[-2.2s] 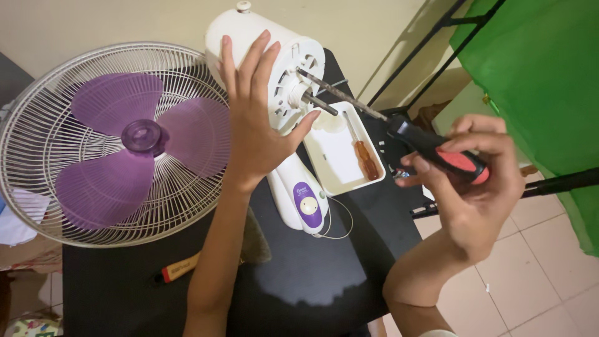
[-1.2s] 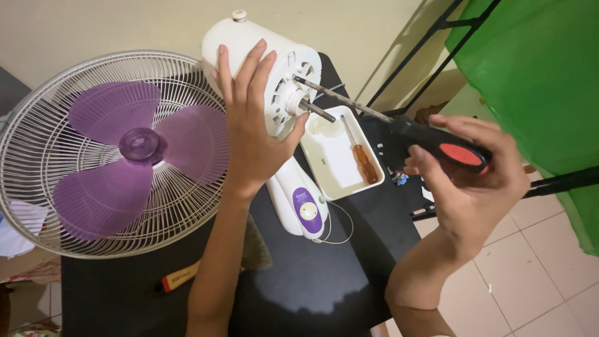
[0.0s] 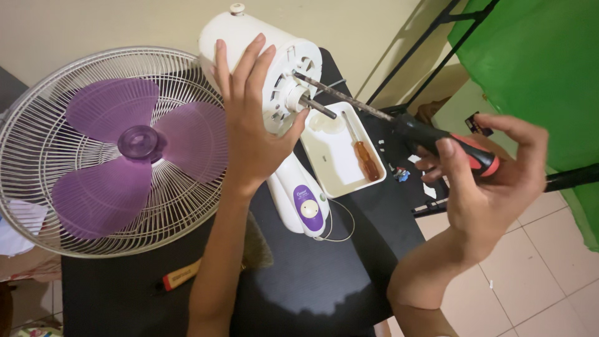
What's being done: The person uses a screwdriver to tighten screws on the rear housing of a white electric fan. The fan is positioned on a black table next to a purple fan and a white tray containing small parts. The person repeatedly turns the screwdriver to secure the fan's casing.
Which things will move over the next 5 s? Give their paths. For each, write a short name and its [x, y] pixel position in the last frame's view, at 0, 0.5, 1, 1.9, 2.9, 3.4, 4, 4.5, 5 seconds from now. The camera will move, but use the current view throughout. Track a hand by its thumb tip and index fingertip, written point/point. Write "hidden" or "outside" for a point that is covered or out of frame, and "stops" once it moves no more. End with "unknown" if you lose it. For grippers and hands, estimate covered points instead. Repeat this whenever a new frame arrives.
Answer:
black and red screwdriver: [412, 129] [411, 130] [414, 126] [416, 126] [402, 133] [404, 137] [408, 133] [404, 136] [404, 141]
right hand: [450, 137]/[485, 126] [451, 134]/[473, 129] [431, 139]/[471, 136] [443, 142]/[484, 129] [415, 149]/[447, 131] [408, 152]/[446, 142] [419, 149]/[464, 140] [445, 135]/[458, 133] [406, 162]/[437, 138]

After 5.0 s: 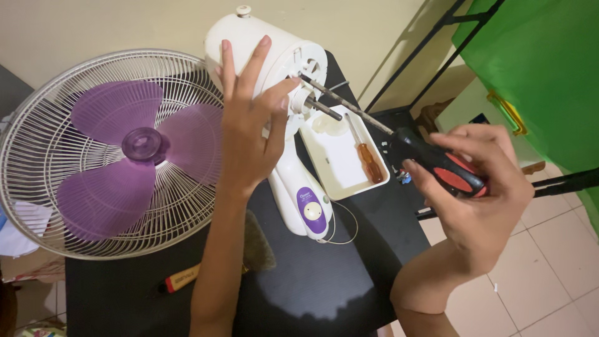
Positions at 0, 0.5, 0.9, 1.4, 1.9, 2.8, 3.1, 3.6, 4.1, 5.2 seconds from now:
black and red screwdriver: [408, 142] [415, 133] [407, 137] [409, 137] [407, 138] [412, 136] [409, 134] [415, 124] [412, 131] [415, 124]
left hand: [282, 97]/[297, 83] [289, 99]/[293, 79] [288, 100]/[295, 78] [289, 99]/[294, 78] [295, 103]/[296, 81] [304, 109]/[304, 79] [306, 107]/[302, 78] [307, 107]/[300, 78] [310, 112]/[303, 78] [306, 107]/[299, 78]
right hand: [410, 163]/[442, 139] [424, 150]/[461, 134] [440, 141]/[450, 131] [416, 158]/[453, 140] [429, 155]/[463, 136] [424, 150]/[472, 138] [433, 147]/[459, 134] [431, 147]/[476, 132] [447, 134]/[480, 120] [424, 143]/[458, 125]

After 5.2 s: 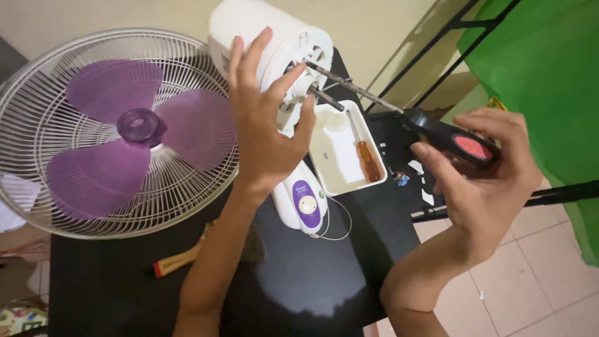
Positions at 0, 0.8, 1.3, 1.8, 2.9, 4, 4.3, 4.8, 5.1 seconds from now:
black and red screwdriver: [417, 120] [417, 129] [426, 116] [417, 123] [426, 114] [419, 121] [423, 113] [425, 116] [428, 110]
left hand: [308, 97]/[302, 67] [311, 95]/[306, 67] [310, 95]/[308, 65] [309, 95]/[309, 65] [309, 95]/[310, 67] [306, 93]/[308, 64] [306, 94]/[308, 66] [306, 92]/[308, 63] [307, 91]/[315, 55]
right hand: [426, 140]/[462, 123] [443, 145]/[462, 135] [442, 137]/[481, 121] [435, 136]/[459, 116] [444, 135]/[474, 119] [448, 125]/[488, 104] [432, 133]/[483, 112] [453, 125]/[511, 104] [444, 130]/[486, 115]

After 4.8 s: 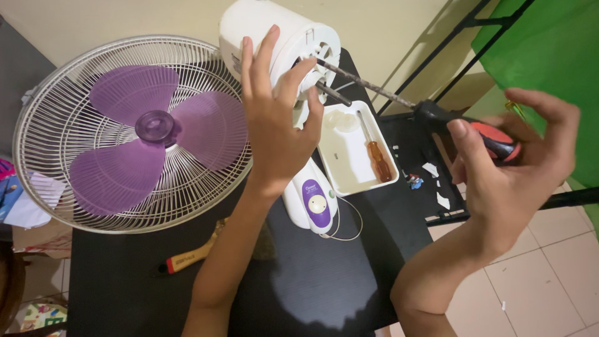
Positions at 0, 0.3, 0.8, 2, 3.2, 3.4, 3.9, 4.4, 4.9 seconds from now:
right hand: [457, 121]/[517, 100] [448, 127]/[491, 110] [453, 130]/[496, 107] [433, 137]/[459, 110] [449, 128]/[490, 108] [441, 130]/[483, 111] [449, 128]/[492, 106] [468, 116]/[490, 106] [465, 118]/[486, 108]

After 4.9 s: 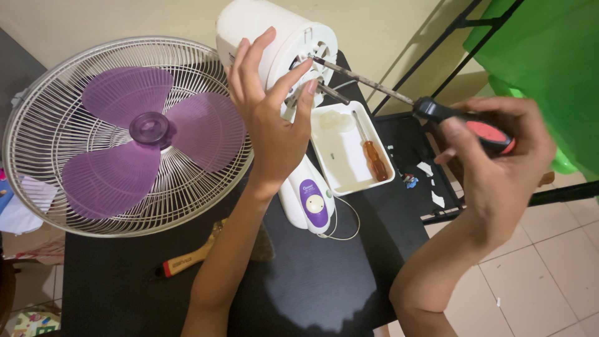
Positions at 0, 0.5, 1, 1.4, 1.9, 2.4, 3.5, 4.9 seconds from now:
black and red screwdriver: [426, 109] [425, 107] [422, 113] [419, 117] [426, 108] [423, 111] [421, 115] [414, 122]
right hand: [458, 116]/[479, 107] [440, 125]/[476, 99] [445, 119]/[475, 101] [446, 120]/[467, 107] [439, 127]/[467, 108] [438, 131]/[469, 110] [450, 119]/[470, 106] [452, 112]/[451, 103]

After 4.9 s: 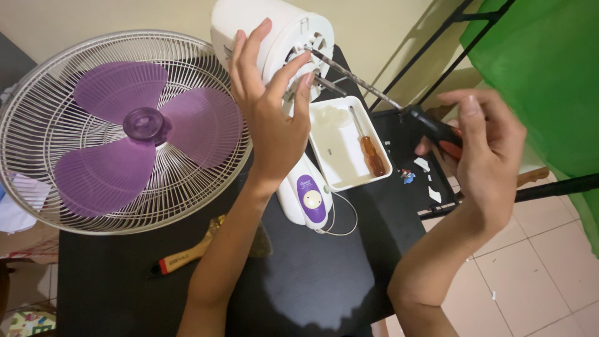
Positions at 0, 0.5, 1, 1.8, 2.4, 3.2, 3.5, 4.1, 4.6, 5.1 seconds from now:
black and red screwdriver: [414, 117] [423, 104] [421, 105] [421, 105] [419, 112] [420, 107] [419, 108] stops
left hand: [312, 77]/[312, 60] [312, 76]/[312, 60] [310, 77]/[315, 67] [309, 77]/[308, 49] [310, 78]/[314, 55] [309, 77]/[310, 45] [309, 78]/[312, 49] stops
right hand: [452, 107]/[451, 98] [428, 120]/[467, 95] [442, 114]/[482, 97] [456, 106]/[467, 97] [446, 117]/[451, 104] [458, 100]/[453, 98] [445, 116]/[475, 98] [441, 126]/[464, 105] [449, 106]/[462, 96] [437, 118]/[445, 104]

